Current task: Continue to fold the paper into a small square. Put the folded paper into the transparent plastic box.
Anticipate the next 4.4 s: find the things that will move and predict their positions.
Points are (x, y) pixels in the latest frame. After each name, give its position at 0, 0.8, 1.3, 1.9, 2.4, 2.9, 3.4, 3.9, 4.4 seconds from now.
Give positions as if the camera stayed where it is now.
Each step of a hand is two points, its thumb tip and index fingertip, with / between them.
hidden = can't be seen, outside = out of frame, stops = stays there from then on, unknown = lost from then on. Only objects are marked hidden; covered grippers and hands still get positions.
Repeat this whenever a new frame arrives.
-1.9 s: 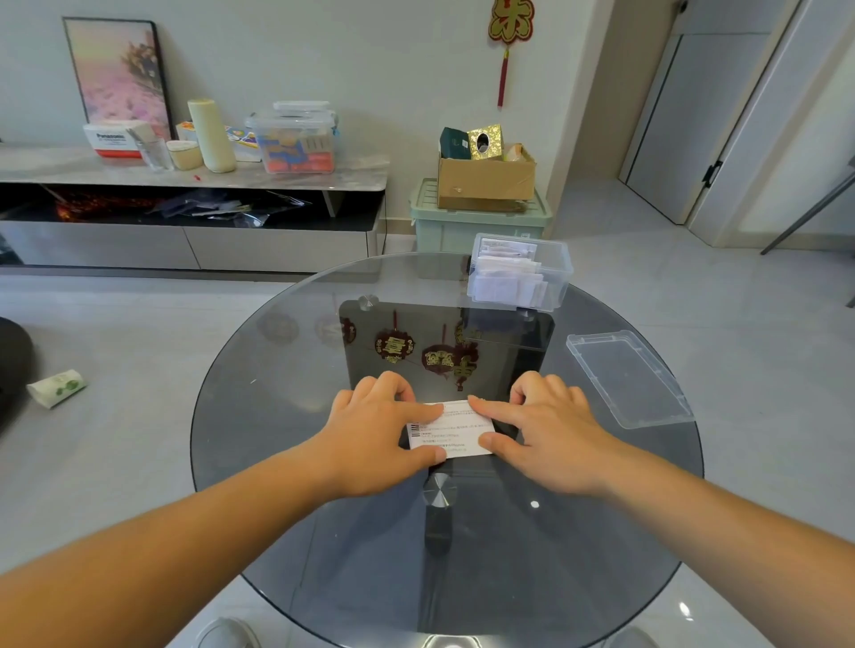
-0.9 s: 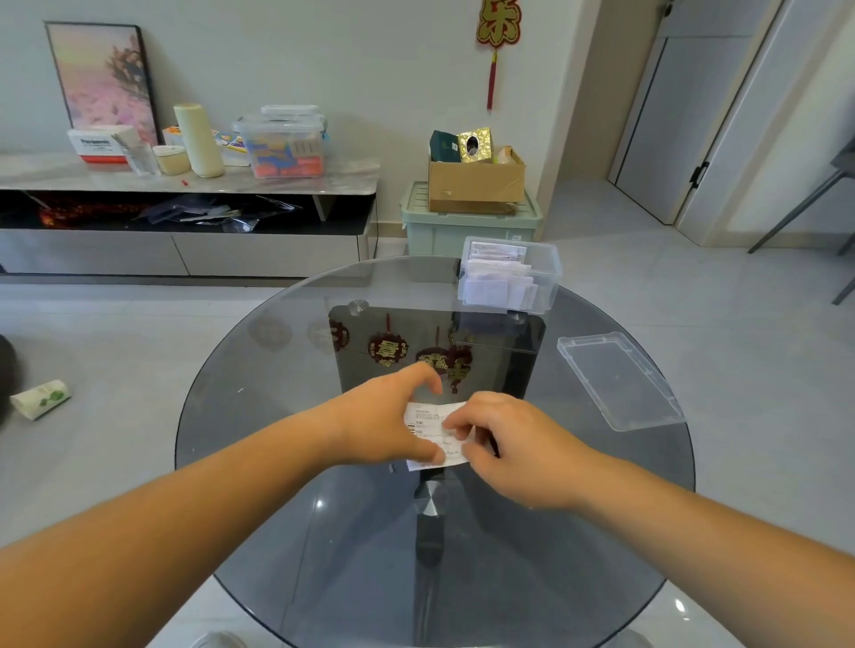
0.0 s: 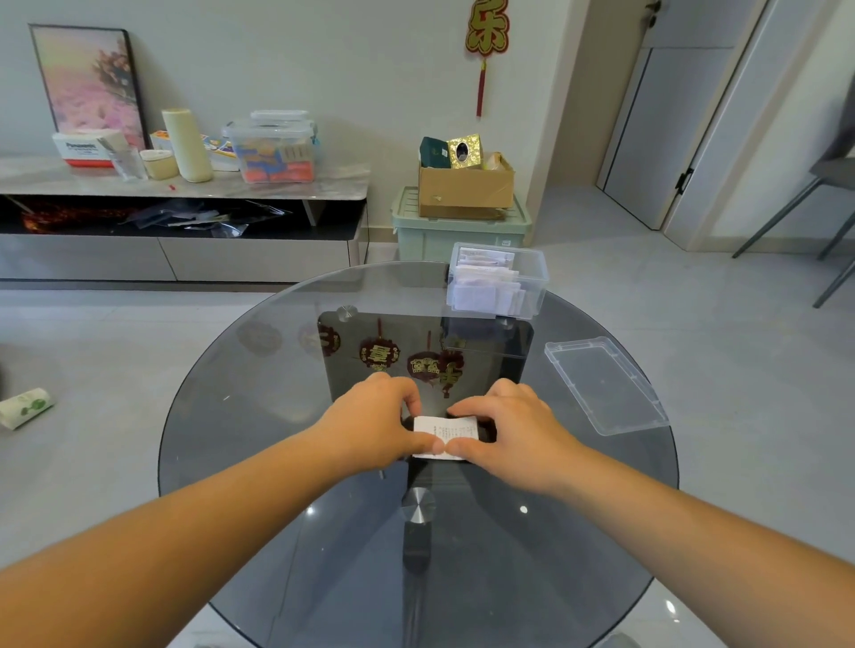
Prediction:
folded white printed paper: (445, 436) (454, 446) (487, 333) (501, 234) (500, 237) (501, 238) (495, 249) (492, 255) hidden
left hand: (442, 443)/(416, 416) (454, 459)/(439, 422) (490, 327)/(474, 318) (497, 293)/(497, 240) (498, 291)/(498, 251) (501, 304)/(492, 254) (503, 298)/(489, 266) (501, 297)/(492, 254) (500, 295)/(497, 250)
right hand: (445, 437)/(443, 405) (453, 447)/(448, 431) (488, 323)/(493, 330) (511, 227)/(507, 230) (508, 230)/(504, 233) (510, 232)/(506, 234) (506, 236)/(498, 242) (498, 246)/(486, 246) (505, 252)/(489, 253)

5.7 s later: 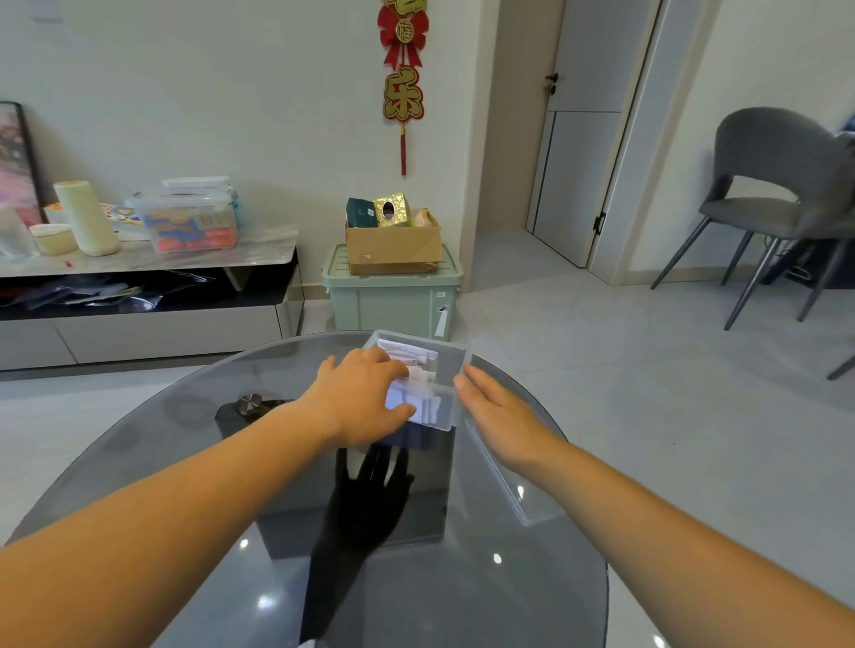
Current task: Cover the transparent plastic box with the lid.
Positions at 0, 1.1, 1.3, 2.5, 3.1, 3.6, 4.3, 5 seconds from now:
transparent plastic box: (417, 381) (384, 454) (384, 454) (384, 454) (384, 454) (384, 454) (391, 459) (369, 447)
transparent plastic lid: (517, 474) (526, 464) (532, 479) (365, 411) (386, 423) (390, 424) (397, 430) (373, 417)
left hand: (412, 404)/(407, 372) (551, 403)/(512, 388) (569, 421)/(534, 410) (331, 444)/(304, 398) (348, 444)/(330, 412) (326, 428)/(334, 411) (335, 443)/(338, 405) (306, 421)/(307, 443)
right hand: (456, 369)/(461, 357) (605, 427)/(582, 452) (605, 445)/(579, 476) (391, 427)/(387, 406) (420, 447)/(413, 446) (433, 445)/(423, 445) (427, 481)/(420, 454) (399, 453)/(388, 429)

